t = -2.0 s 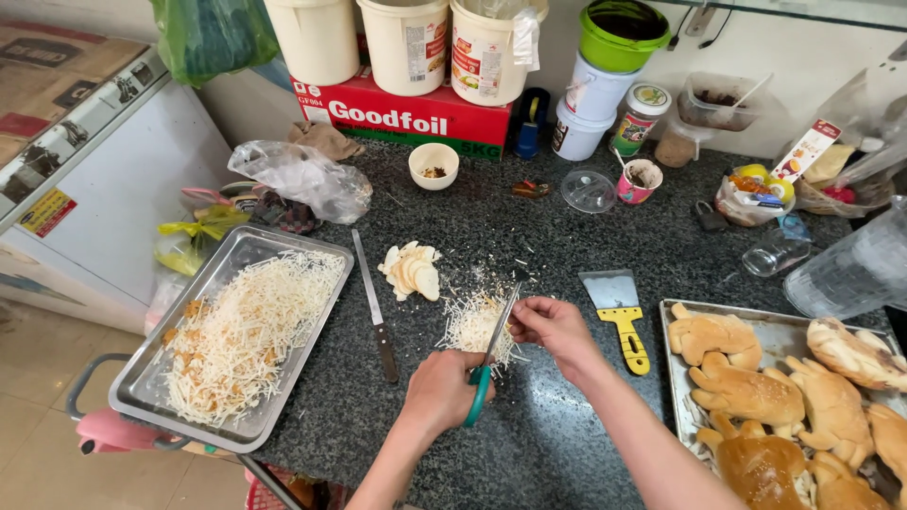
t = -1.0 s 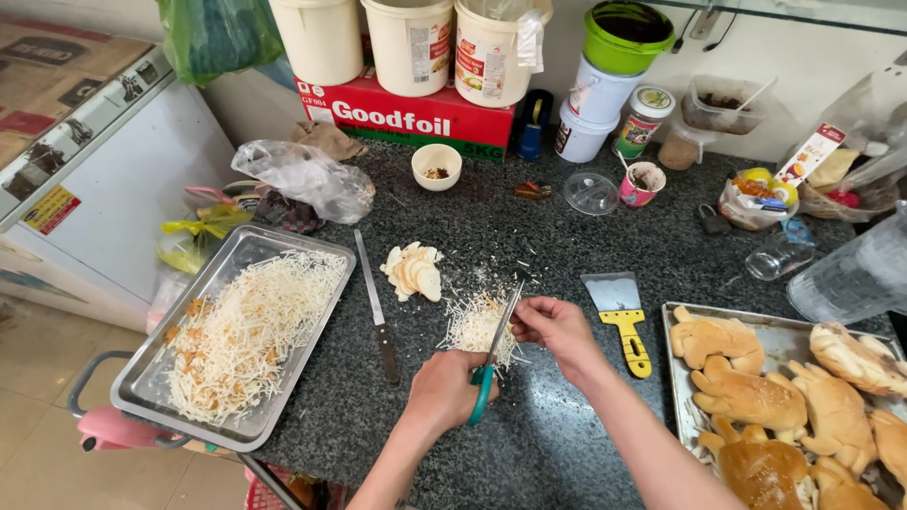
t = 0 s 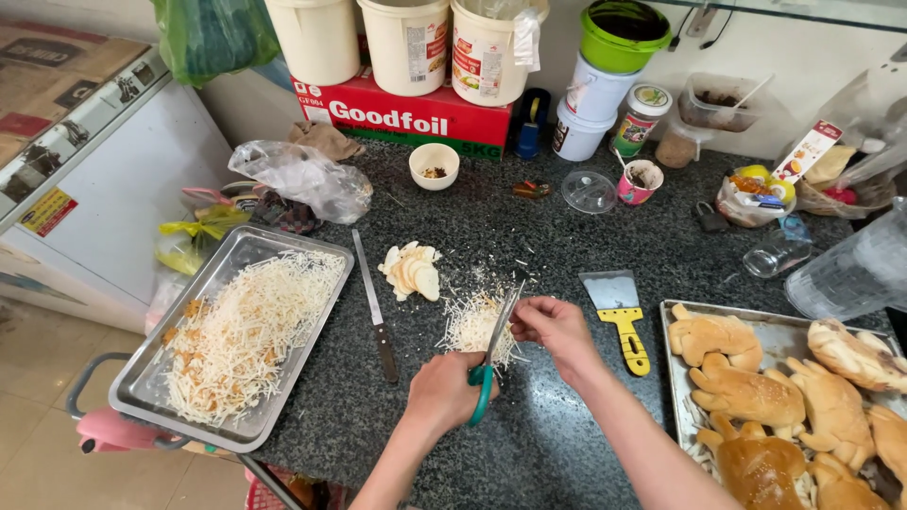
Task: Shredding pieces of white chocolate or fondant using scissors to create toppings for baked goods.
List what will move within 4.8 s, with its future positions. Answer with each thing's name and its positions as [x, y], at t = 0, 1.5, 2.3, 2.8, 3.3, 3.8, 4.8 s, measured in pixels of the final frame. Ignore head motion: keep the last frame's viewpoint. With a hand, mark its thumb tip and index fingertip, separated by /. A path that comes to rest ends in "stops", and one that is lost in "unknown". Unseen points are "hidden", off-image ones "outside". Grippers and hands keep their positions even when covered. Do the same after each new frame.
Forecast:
teal-handled scissors: [488, 360] [488, 359] [489, 357] [485, 360] [462, 337] [458, 368] [451, 367]
left hand: [488, 388]/[488, 387] [489, 385]/[488, 383] [489, 386]/[491, 379] [484, 387]/[486, 365] [455, 356]/[454, 329] [461, 389]/[457, 368] [466, 388]/[454, 367]
right hand: [521, 311]/[514, 311] [520, 308]/[511, 309] [516, 310]/[509, 309] [511, 314]/[504, 317] [527, 301]/[521, 326] [549, 341]/[561, 319] [522, 300]/[517, 285]

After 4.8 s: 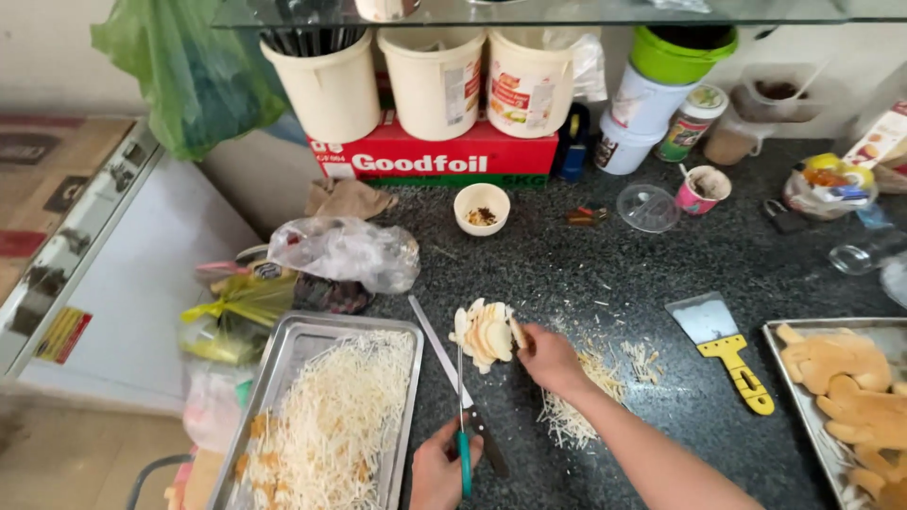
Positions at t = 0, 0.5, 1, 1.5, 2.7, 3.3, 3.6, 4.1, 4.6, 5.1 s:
teal-handled scissors: [462, 425] [462, 419] [481, 389] [499, 380] [482, 378] [485, 383] [492, 380] [493, 376] [492, 363] [488, 370]
white chocolate slice: [517, 334] [560, 324] [538, 340] [534, 334] [512, 345] [525, 338] [526, 337] [527, 334] [520, 335] [530, 326]
left hand: [477, 447]/[465, 424] [479, 438]/[465, 422] [488, 412]/[476, 387] [506, 407]/[498, 383] [483, 408]/[483, 390] [490, 410]/[486, 396] [494, 411]/[491, 397] [493, 407]/[493, 387] [495, 395]/[493, 374] [492, 402]/[487, 378]
right hand: [526, 353]/[520, 337] [577, 333]/[566, 325] [532, 340]/[528, 330] [526, 333]/[521, 330] [502, 343]/[498, 340] [514, 336]/[509, 336] [516, 336]/[512, 336] [516, 333]/[514, 332] [509, 335]/[504, 333] [520, 326]/[514, 326]

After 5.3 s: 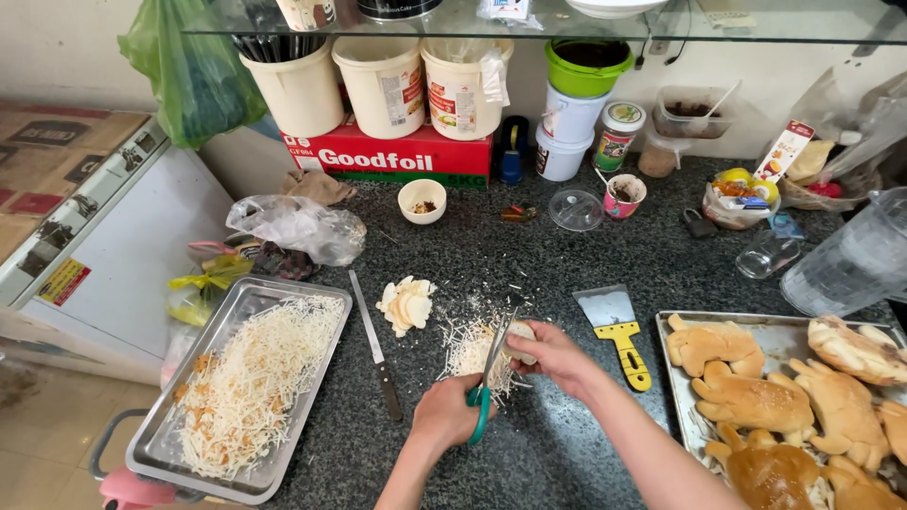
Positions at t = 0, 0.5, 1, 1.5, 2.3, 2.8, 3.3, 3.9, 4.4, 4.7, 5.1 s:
teal-handled scissors: [483, 381] [483, 381] [483, 377] [475, 381] [479, 382] [484, 380] [479, 381] [633, 431] [628, 382] [525, 369] [507, 368]
white chocolate slice: [520, 339] [516, 339] [511, 345] [514, 338] [513, 340] [512, 344] [506, 347] [744, 408] [710, 372] [596, 330] [549, 323]
left hand: [487, 413]/[484, 386] [485, 416]/[485, 391] [485, 410]/[485, 394] [481, 415]/[472, 387] [486, 414]/[478, 390] [487, 412]/[486, 393] [483, 413]/[481, 392] [629, 467]/[630, 440] [616, 406]/[626, 376] [528, 398]/[524, 386] [509, 398]/[505, 381]
right hand: [508, 342]/[503, 339] [506, 343]/[502, 343] [500, 349]/[495, 348] [504, 340]/[499, 338] [503, 342]/[497, 339] [501, 348]/[495, 347] [498, 350]/[492, 350] [742, 398]/[735, 406] [708, 364]/[707, 364] [594, 328]/[589, 323] [541, 324]/[536, 323]

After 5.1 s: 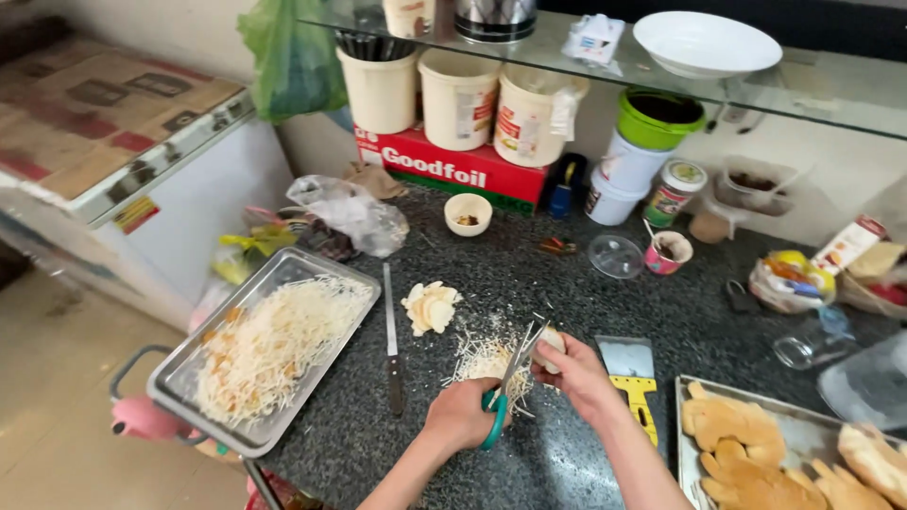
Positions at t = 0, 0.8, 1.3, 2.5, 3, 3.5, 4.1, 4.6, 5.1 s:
teal-handled scissors: [503, 388] [492, 387] [498, 390] [499, 399] [501, 395] [491, 403] [496, 402] [500, 397] [491, 400]
white chocolate slice: [548, 347] [529, 350] [528, 358] [535, 358] [529, 364] [532, 357] [533, 359] [530, 361] [537, 353]
right hand: [540, 347]/[536, 345] [519, 349]/[512, 346] [521, 357]/[512, 356] [525, 359]/[516, 356] [519, 363]/[512, 364] [521, 355]/[519, 349] [522, 356]/[519, 354] [520, 359]/[517, 358] [527, 350]/[525, 346]

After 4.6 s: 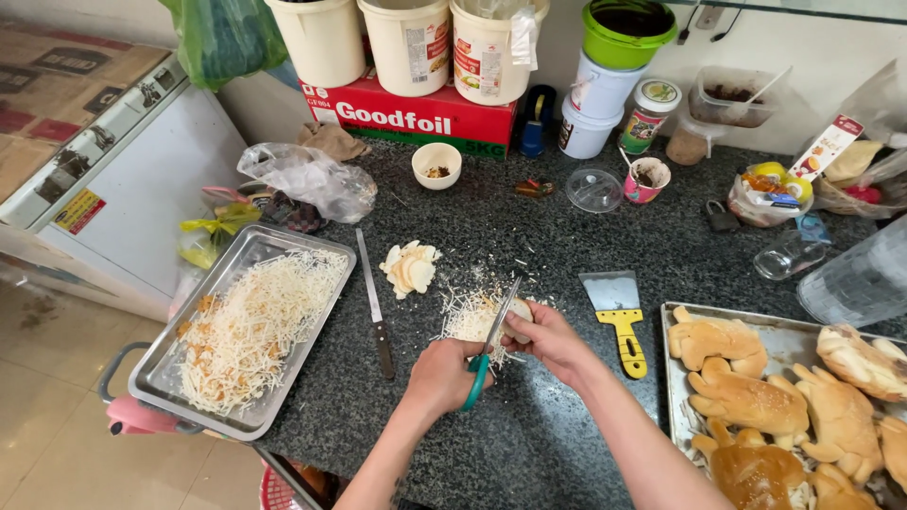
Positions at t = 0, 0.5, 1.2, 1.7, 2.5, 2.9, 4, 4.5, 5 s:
left hand: [492, 375]/[490, 360] [490, 378]/[480, 356] [490, 375]/[486, 368] [492, 375]/[488, 363] [489, 379]/[481, 356] [485, 378]/[480, 365] [480, 381]/[471, 354] [490, 380]/[482, 357] [486, 379]/[483, 367]
right hand: [506, 314]/[505, 314] [514, 305]/[513, 301] [514, 309]/[511, 307] [508, 312]/[507, 313] [512, 307]/[508, 302] stops

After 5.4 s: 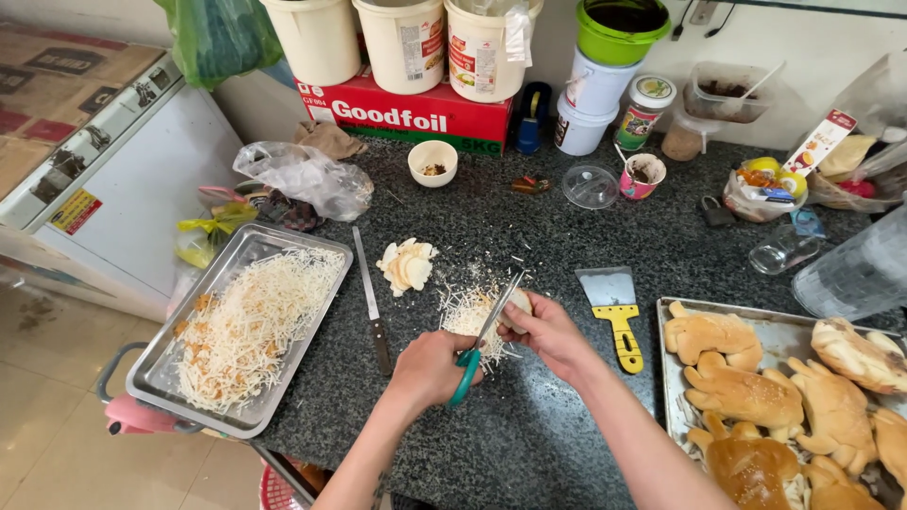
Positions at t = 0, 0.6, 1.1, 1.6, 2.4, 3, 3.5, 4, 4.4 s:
teal-handled scissors: [476, 346] [463, 349] [469, 352] [471, 351] [465, 348] [472, 355] [468, 356] [458, 360] [461, 361]
left hand: [484, 371]/[478, 355] [474, 374]/[469, 355] [481, 376]/[475, 355] [469, 380]/[472, 355] [467, 377]/[468, 357] [469, 383]/[471, 372] [462, 386]/[470, 362] [458, 387]/[460, 367] [456, 393]/[458, 386]

